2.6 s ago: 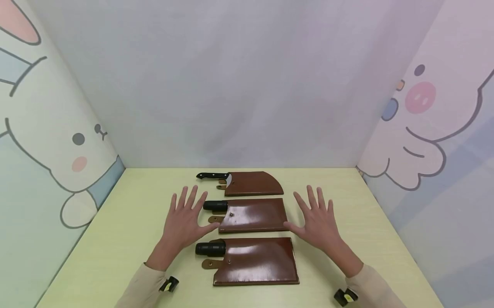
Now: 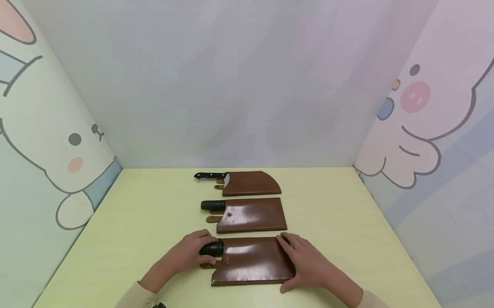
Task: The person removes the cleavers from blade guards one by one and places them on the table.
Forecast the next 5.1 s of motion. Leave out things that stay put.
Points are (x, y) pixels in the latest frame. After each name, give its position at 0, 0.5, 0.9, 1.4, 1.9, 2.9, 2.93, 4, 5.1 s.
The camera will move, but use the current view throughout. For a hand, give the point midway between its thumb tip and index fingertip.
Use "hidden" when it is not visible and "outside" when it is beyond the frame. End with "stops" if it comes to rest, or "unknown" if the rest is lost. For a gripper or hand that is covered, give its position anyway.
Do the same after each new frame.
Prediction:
large brown leather blade guard: (254, 261) (254, 262) (254, 260) (254, 256) (254, 254) (260, 255) (259, 255) (264, 254) (267, 255)
left hand: (217, 258) (216, 256) (216, 255) (214, 251) (213, 250) (205, 249) (205, 249) (197, 249) (186, 250)
right hand: (279, 265) (277, 266) (280, 263) (283, 259) (283, 259) (287, 259) (287, 259) (292, 259) (296, 260)

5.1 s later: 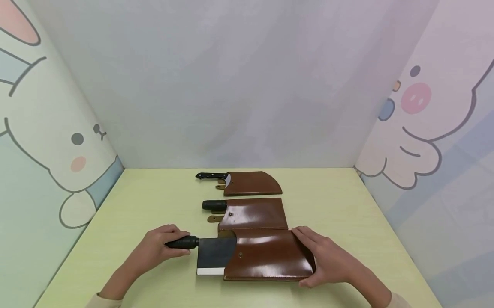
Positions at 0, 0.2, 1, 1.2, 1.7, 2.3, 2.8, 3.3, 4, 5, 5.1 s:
large black-handled cleaver: (210, 252) (209, 252) (205, 253) (203, 252) (201, 253) (197, 253) (191, 256) (191, 261) stops
large brown leather blade guard: (268, 255) (269, 254) (272, 255) (273, 255) (278, 255) (287, 253) (298, 254) (304, 260) (304, 264) stops
left hand: (188, 250) (185, 250) (178, 251) (175, 250) (170, 251) (162, 252) (156, 255) (157, 259) (159, 260) stops
right hand: (297, 260) (297, 259) (300, 259) (302, 258) (306, 260) (317, 260) (327, 261) (332, 264) (331, 268) stops

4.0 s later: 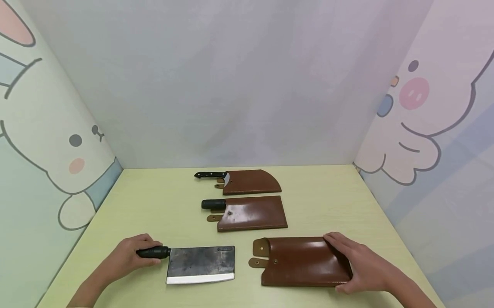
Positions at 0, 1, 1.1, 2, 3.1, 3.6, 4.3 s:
left hand: (159, 260) (161, 258) (161, 258) (184, 222) (215, 206) stops
right hand: (330, 265) (328, 265) (328, 265) (310, 230) (273, 215) (270, 216) (269, 216)

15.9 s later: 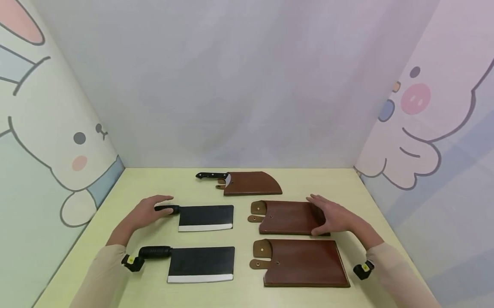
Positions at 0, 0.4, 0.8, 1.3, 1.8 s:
left hand: (169, 206) (178, 189) (190, 181) (198, 179) (201, 177)
right hand: (311, 218) (303, 198) (289, 189) (273, 184) (264, 185)

